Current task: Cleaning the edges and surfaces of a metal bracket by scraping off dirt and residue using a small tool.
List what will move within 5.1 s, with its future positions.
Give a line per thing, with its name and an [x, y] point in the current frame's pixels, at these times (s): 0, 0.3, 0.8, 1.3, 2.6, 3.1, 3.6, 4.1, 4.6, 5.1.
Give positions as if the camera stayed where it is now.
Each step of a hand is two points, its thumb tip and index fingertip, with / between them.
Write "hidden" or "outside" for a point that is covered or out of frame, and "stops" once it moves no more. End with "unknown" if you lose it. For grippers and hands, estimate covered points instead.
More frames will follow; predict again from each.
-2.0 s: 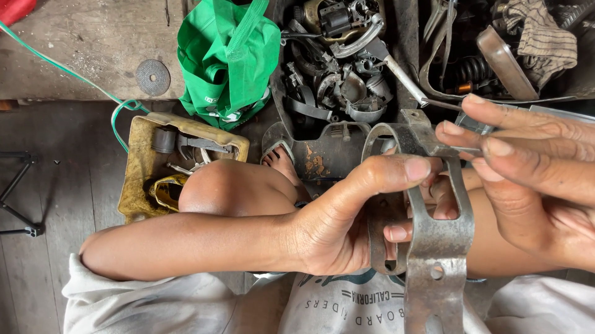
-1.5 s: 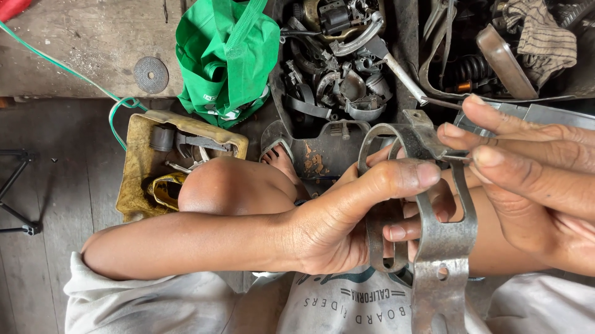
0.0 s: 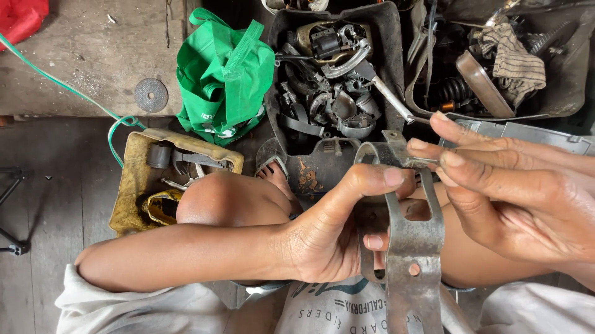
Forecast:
small thin metal scraper blade: [426, 161] [434, 162] [431, 163] [430, 161] [442, 165] [444, 161] [436, 169] [426, 158] stops
left hand: [391, 175]/[396, 196] [397, 172]/[407, 214] [403, 176]/[395, 192] [395, 170]/[401, 214] [396, 169]/[393, 205] [403, 172]/[391, 219] [409, 180]/[392, 202] [394, 170]/[390, 210] stops
right hand: [447, 180]/[440, 159] [448, 182]/[449, 163] [440, 184]/[447, 167] [445, 182]/[442, 163] [456, 179]/[443, 170] [456, 184]/[452, 165] [446, 187]/[445, 172] [442, 176]/[436, 155] [432, 179]/[441, 166] [434, 177]/[445, 165]

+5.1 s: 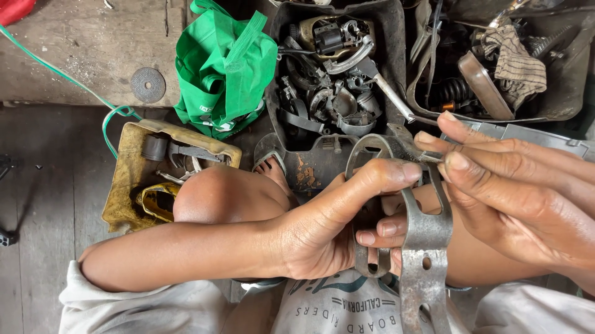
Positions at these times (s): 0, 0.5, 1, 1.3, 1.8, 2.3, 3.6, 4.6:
curved slotted metal bracket: [427, 227] [418, 216] [415, 237] [419, 236] [434, 278] [459, 276] [424, 231] [437, 255]
small thin metal scraper blade: [431, 160] [423, 147] [434, 167] [426, 170] [490, 197] [497, 208] [435, 165] [430, 181]
left hand: [405, 167]/[393, 210] [394, 157]/[398, 197] [389, 177]/[398, 201] [394, 192]/[394, 145] [411, 235]/[439, 167] [436, 244]/[446, 159] [413, 155]/[430, 131] [404, 192]/[418, 171]
right hand: [438, 176]/[451, 163] [437, 168]/[445, 150] [437, 189]/[457, 172] [442, 186]/[459, 170] [487, 184]/[519, 175] [506, 200]/[527, 190] [452, 166]/[465, 158] [447, 188]/[458, 179]

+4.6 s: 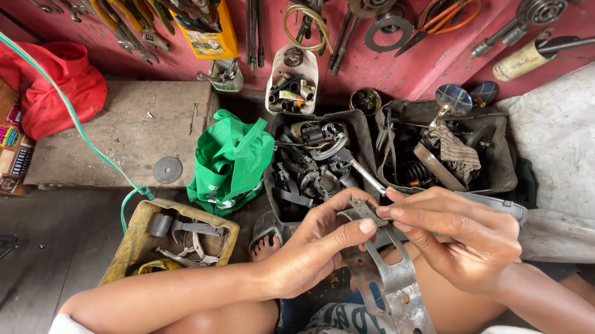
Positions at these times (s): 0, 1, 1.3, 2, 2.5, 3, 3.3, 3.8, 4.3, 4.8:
curved slotted metal bracket: [397, 273] [404, 291] [404, 289] [405, 277] [413, 285] [418, 288] [418, 291] [419, 283] [419, 290] [419, 282]
small thin metal scraper blade: [386, 220] [402, 232] [395, 230] [398, 219] [412, 231] [416, 232] [419, 239] [412, 232] [417, 236] [412, 228]
left hand: [367, 225]/[379, 215] [376, 235]/[392, 218] [374, 232]/[390, 217] [370, 223]/[383, 211] [375, 226]/[394, 210] [383, 226]/[399, 211] [382, 232]/[398, 210] [385, 227]/[394, 212] [383, 229]/[397, 213] [383, 224]/[395, 210]
right hand: [399, 226]/[401, 216] [411, 235]/[419, 232] [400, 239]/[413, 231] [404, 227]/[415, 212] [411, 229]/[414, 216] [422, 240]/[415, 232] [423, 247]/[414, 250] [419, 241]/[407, 232] [418, 253]/[421, 247] [419, 246]/[415, 229]

